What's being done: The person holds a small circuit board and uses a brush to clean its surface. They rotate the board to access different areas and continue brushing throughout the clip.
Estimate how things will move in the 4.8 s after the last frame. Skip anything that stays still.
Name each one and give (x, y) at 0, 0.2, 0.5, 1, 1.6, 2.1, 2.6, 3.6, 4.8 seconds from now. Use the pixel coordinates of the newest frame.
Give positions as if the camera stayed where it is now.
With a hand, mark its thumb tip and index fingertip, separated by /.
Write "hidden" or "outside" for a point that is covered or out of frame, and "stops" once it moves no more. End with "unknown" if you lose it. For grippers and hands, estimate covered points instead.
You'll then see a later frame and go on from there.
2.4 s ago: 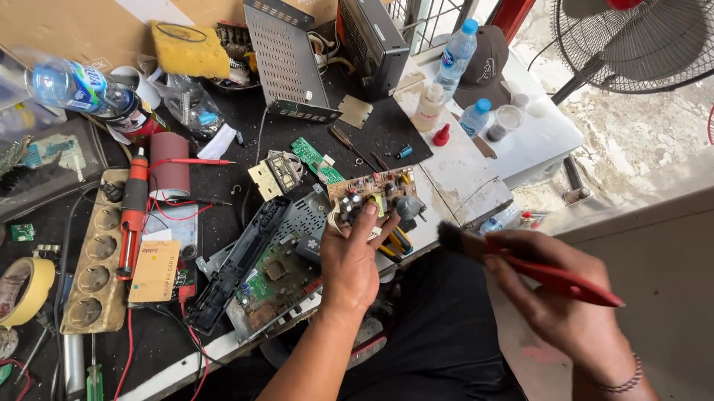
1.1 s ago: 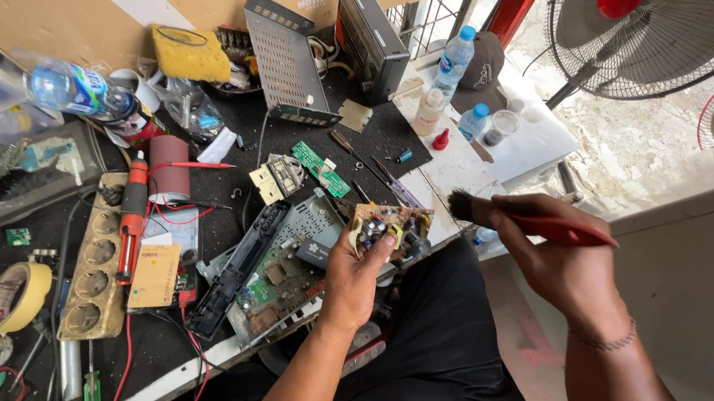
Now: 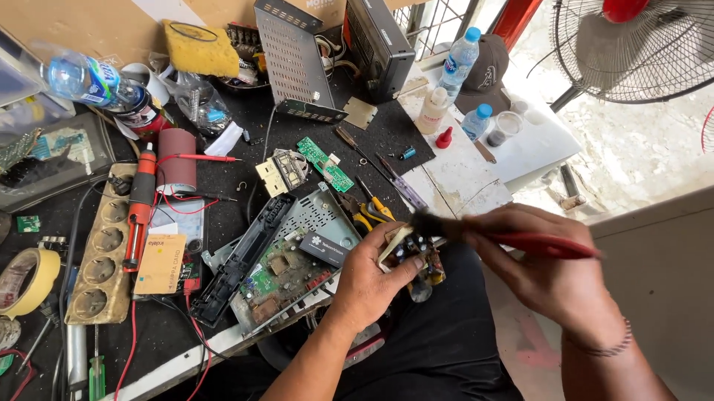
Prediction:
small brown circuit board with white cable: (413, 254) (406, 249) (398, 249) (390, 242) (406, 260) (399, 235) (376, 249) (339, 258) (316, 276)
red-handled paintbrush: (504, 236) (528, 232) (531, 229) (458, 258) (474, 270) (472, 268) (451, 273) (443, 275) (376, 244)
small round gray cap: (419, 291) (412, 287) (402, 289) (403, 283) (440, 288) (428, 270) (398, 286) (367, 291) hidden
left hand: (420, 260)/(412, 227) (417, 259)/(411, 225) (404, 253)/(388, 214) (376, 245)/(375, 210) (332, 220)/(340, 214) (330, 227)/(309, 182) (371, 268)/(367, 231) (351, 280)/(336, 242) (299, 281)/(298, 236)
right hand: (469, 240)/(466, 227) (485, 224)/(483, 214) (513, 208)/(484, 204) (415, 269)/(418, 269) (439, 264)/(426, 255) (437, 252)/(427, 241) (416, 258)/(400, 250) (419, 285)/(402, 256) (338, 265)/(339, 251)

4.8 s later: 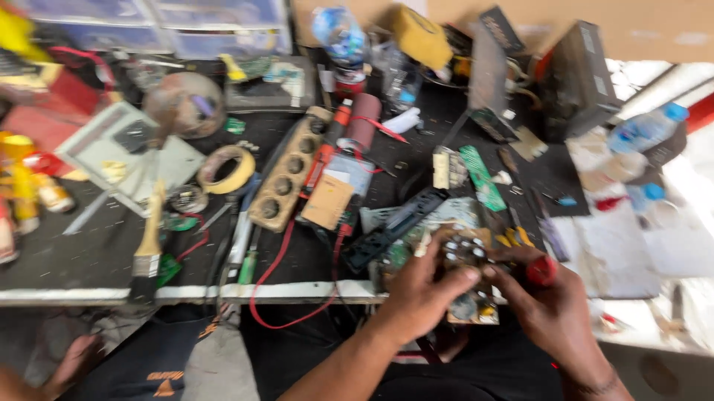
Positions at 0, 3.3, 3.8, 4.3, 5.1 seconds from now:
small brown circuit board with white cable: (469, 273) hidden hidden (558, 300) (473, 277)
red-handled paintbrush: (538, 271) hidden hidden (639, 305) (561, 284)
small round gray cap: hidden hidden hidden (553, 345) (474, 319)
left hand: (473, 271)/(466, 231) outside unknown

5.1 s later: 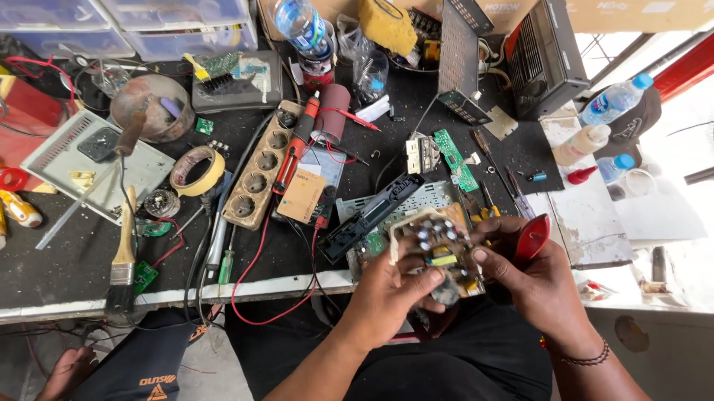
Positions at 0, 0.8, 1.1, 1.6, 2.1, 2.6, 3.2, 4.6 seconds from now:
small brown circuit board with white cable: (442, 252) (422, 238) (415, 232) (419, 238) (423, 235) (420, 229) (411, 245) (452, 286)
red-handled paintbrush: (524, 251) (518, 272) (532, 285) (507, 297) (512, 284) (510, 279) (506, 276) (534, 295)
small round gray cap: (444, 292) (432, 276) (424, 262) (445, 260) hidden hidden (449, 265) (475, 260)
left hand: (439, 273)/(439, 241) (436, 276)/(418, 229) (424, 261)/(417, 230) (423, 269)/(404, 225) (444, 278)/(410, 231) (437, 267)/(405, 223) (441, 279)/(396, 234) (437, 334)/(431, 229)
right hand: (479, 253)/(478, 235) (474, 280)/(465, 260) (474, 284)/(478, 261) (454, 288)/(452, 266) (465, 271)/(458, 265) (455, 275)/(456, 256) (449, 282)/(451, 263) (475, 282)/(481, 258)

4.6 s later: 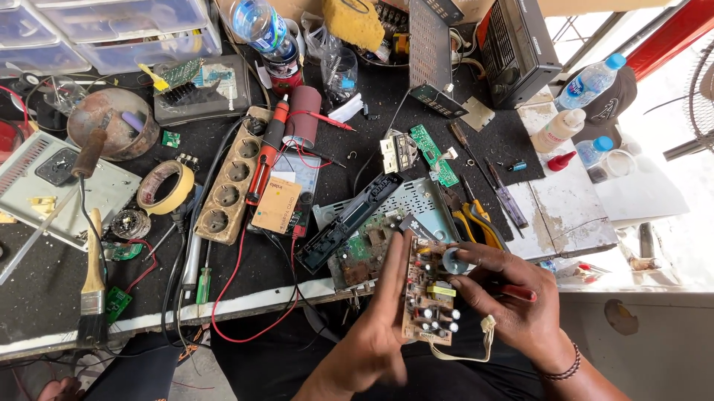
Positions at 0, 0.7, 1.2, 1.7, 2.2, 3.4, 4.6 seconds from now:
small brown circuit board with white cable: (431, 292) (427, 299) (427, 301) (423, 303) (432, 305) (432, 299) (417, 289)
red-handled paintbrush: (515, 293) (499, 296) (504, 292) (496, 307) (492, 314) (518, 289) (506, 270)
small round gray cap: (455, 261) (447, 273) (447, 278) (440, 275) hidden hidden (471, 298)
left hand: (409, 351)/(405, 235) (426, 283)/(430, 261) (426, 285)/(431, 260) (421, 281)/(427, 258) (425, 283)/(428, 268) (426, 283)/(417, 250) (410, 276)/(401, 246)
right hand: (456, 283)/(460, 258) (447, 293)/(439, 263) (453, 296)/(444, 267) (448, 293)/(442, 272) (450, 285)/(445, 269) (467, 269)/(459, 267) (475, 293)/(470, 291)

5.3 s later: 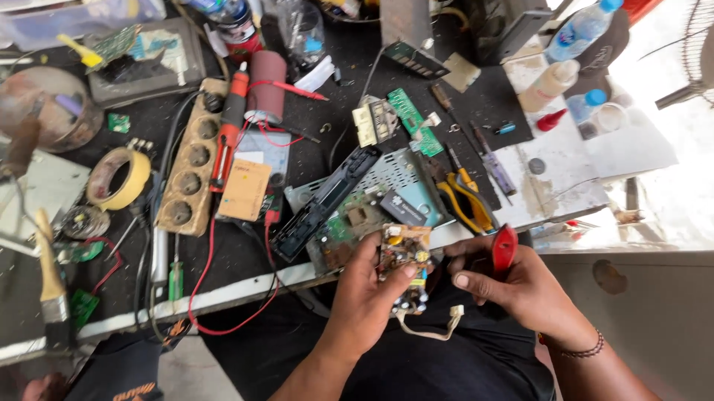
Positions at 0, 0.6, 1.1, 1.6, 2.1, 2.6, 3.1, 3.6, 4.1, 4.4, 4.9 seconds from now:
small brown circuit board with white cable: (405, 267) (407, 284) (403, 280) (395, 255) (418, 252) (414, 255) (424, 262) (425, 255) (403, 260) (411, 255) (426, 273)
red-handled paintbrush: (502, 254) (483, 266) (482, 265) (568, 240) (517, 317) (505, 297) (545, 274) (517, 323) (561, 264) (592, 272) (513, 256)
left hand: (413, 264)/(410, 232) (404, 265)/(414, 242) (395, 260)/(409, 240) (413, 273)/(390, 217) (435, 273)/(410, 209) (431, 273)/(394, 222) (437, 283)/(404, 232) (437, 275)/(407, 216) (420, 277)/(390, 220) (425, 275)/(406, 218) (440, 287)/(428, 234)
right hand: (456, 279)/(447, 257) (430, 295)/(429, 260) (431, 296)/(427, 258) (570, 229)/(532, 205) (520, 338)/(484, 313) (485, 298)/(460, 272) (529, 285)/(506, 257) (498, 314)/(477, 291) (519, 258)/(517, 242) (557, 262)/(529, 259) (467, 270)/(459, 249)

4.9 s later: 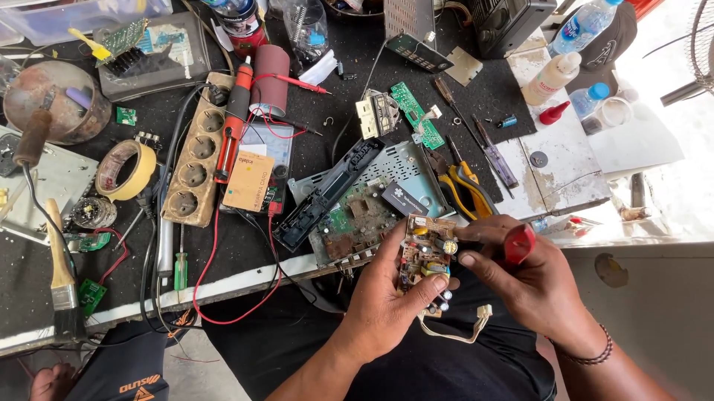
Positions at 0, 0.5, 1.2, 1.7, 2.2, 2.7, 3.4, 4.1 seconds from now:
small brown circuit board with white cable: (427, 263) (423, 262) (422, 265) (410, 254) (410, 254) (401, 237) (394, 222) (388, 214)
red-handled paintbrush: (513, 246) (508, 251) (511, 249) (521, 255) (515, 259) (518, 265) (489, 291) (478, 279)
left hand: (440, 276)/(429, 225) (426, 265)/(418, 227) (408, 267)/(429, 229) (408, 268)/(420, 221) (407, 259)/(419, 224) (392, 254)/(399, 204) (389, 245)/(386, 187) (386, 242)/(374, 178)
right hand: (467, 260)/(460, 239) (456, 273)/(450, 252) (458, 269)/(454, 246) (489, 261)/(468, 241) (473, 271)/(458, 247) (482, 277)/(460, 259) (444, 317)/(444, 326) (434, 312)/(431, 293)

